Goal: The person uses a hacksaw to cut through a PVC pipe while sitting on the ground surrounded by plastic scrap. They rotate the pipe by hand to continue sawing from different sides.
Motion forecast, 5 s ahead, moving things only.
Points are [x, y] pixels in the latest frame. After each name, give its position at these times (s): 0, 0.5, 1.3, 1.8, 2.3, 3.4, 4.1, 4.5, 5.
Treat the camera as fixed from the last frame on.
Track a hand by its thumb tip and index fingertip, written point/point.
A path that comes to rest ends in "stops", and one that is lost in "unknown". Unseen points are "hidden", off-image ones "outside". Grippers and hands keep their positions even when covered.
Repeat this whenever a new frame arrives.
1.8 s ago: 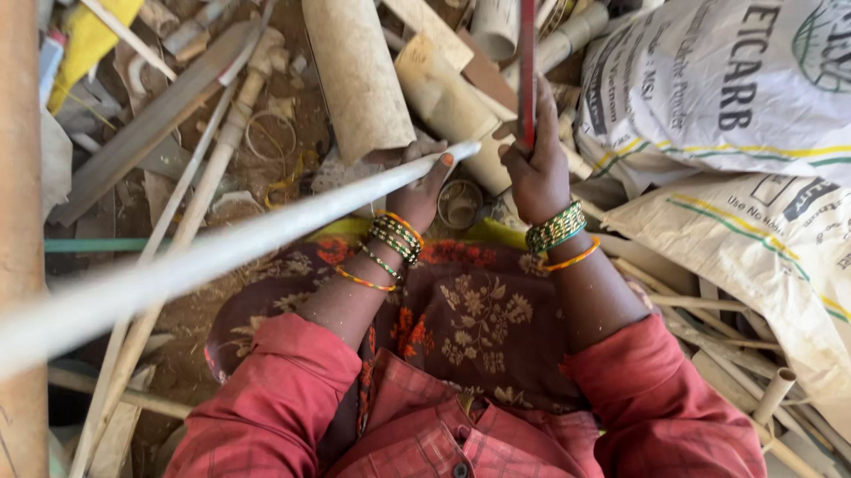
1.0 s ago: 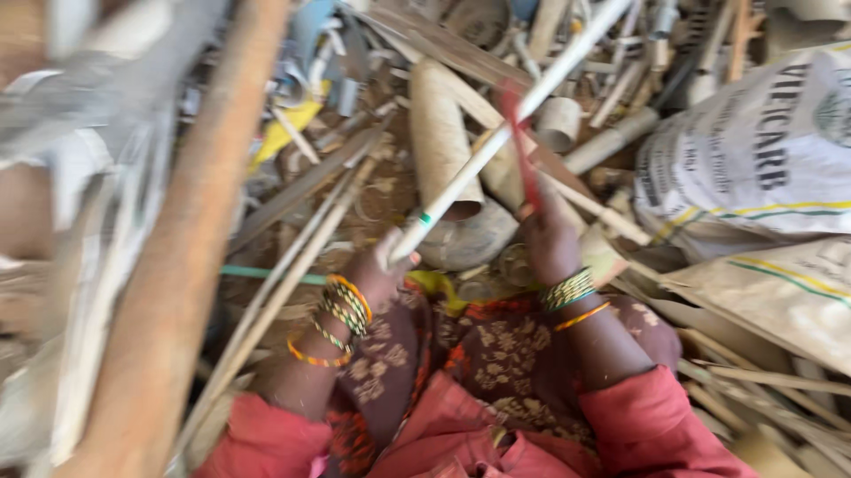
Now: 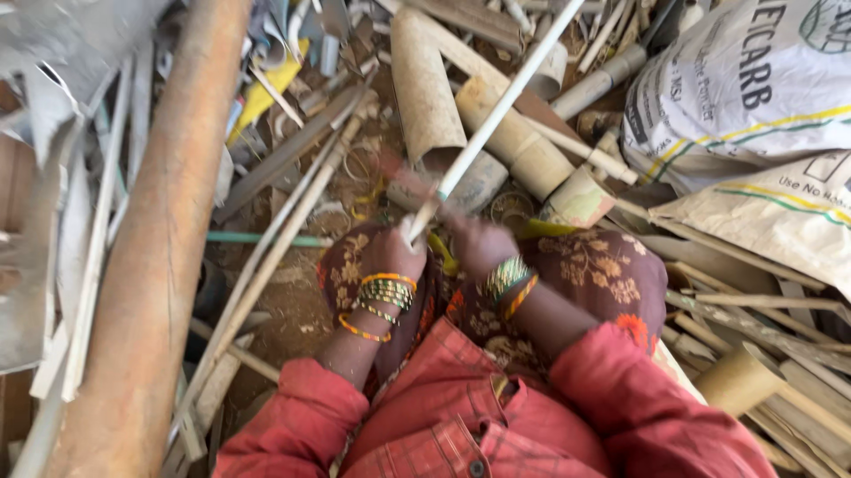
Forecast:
long white PVC pipe with green tape: [497, 113] [501, 141] [505, 147] [510, 142] [485, 120] [453, 113] [430, 130] [407, 132] [421, 129]
red hacksaw blade: [423, 191] [418, 178] [428, 160] [401, 183] [510, 104] [454, 200] [473, 212] [461, 207] [464, 212]
left hand: [426, 227]/[419, 219] [423, 243]/[415, 220] [422, 244]/[417, 226] [420, 242]/[417, 223] [420, 225]/[412, 218] [436, 209]/[443, 194] [431, 181]/[427, 165] [430, 184]/[423, 175] [430, 187]/[429, 169]
right hand: [466, 227]/[449, 189] [457, 221]/[447, 181] [456, 211]/[449, 190] [458, 225]/[450, 205] [503, 183]/[506, 156] [448, 251]/[450, 241] [457, 241]/[467, 215] stops

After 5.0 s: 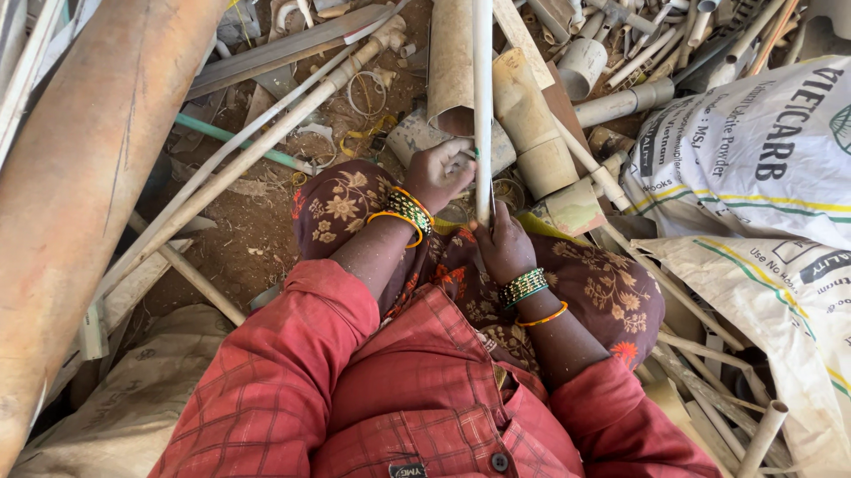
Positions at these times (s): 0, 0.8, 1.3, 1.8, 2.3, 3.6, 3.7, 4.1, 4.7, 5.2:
long white PVC pipe with green tape: [483, 106] [462, 106] [463, 107] [463, 107] [464, 107] [458, 109] [462, 109] [464, 111] [464, 110] [483, 116]
red hacksaw blade: [492, 202] [487, 199] [488, 200] [488, 200] [490, 200] [487, 201] [488, 201] [490, 202] [487, 199] [495, 181]
left hand: [474, 165]/[477, 147] [459, 155]/[465, 153] [466, 160]/[465, 155] [466, 162]/[467, 156] [470, 162]/[468, 153] [460, 160]/[468, 157] [461, 162]/[470, 154] [468, 166]/[470, 156] [465, 162]/[470, 156] [478, 167]/[477, 143]

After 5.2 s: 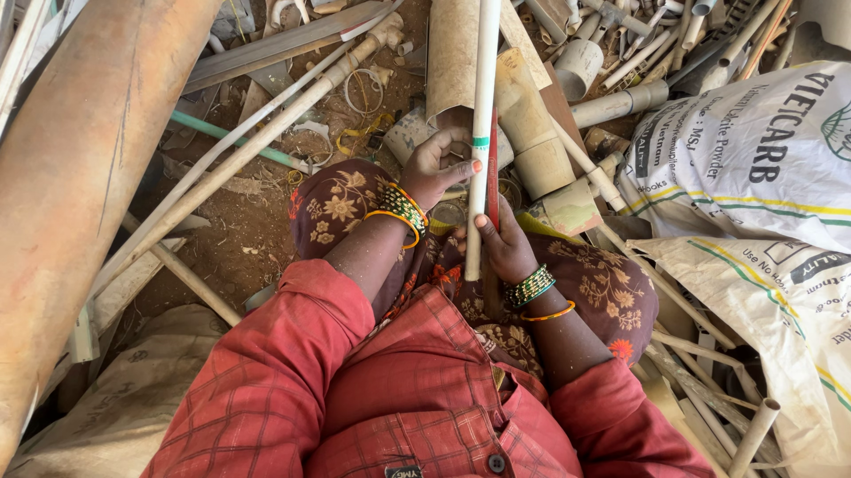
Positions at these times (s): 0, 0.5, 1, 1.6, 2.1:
long white PVC pipe with green tape: [483, 113] [468, 117] [468, 118] [449, 113] [451, 94]
red hacksaw blade: [493, 179] [488, 175] [491, 173] [537, 166] [545, 177]
left hand: [477, 165]/[476, 140] [464, 148]/[469, 133] [460, 144]/[467, 132] [461, 157]/[477, 134] [439, 123]/[446, 102]
right hand: [479, 217]/[478, 194] [479, 220]/[472, 204] [483, 218]/[472, 210] [509, 210]/[500, 188] [524, 201]/[525, 180]

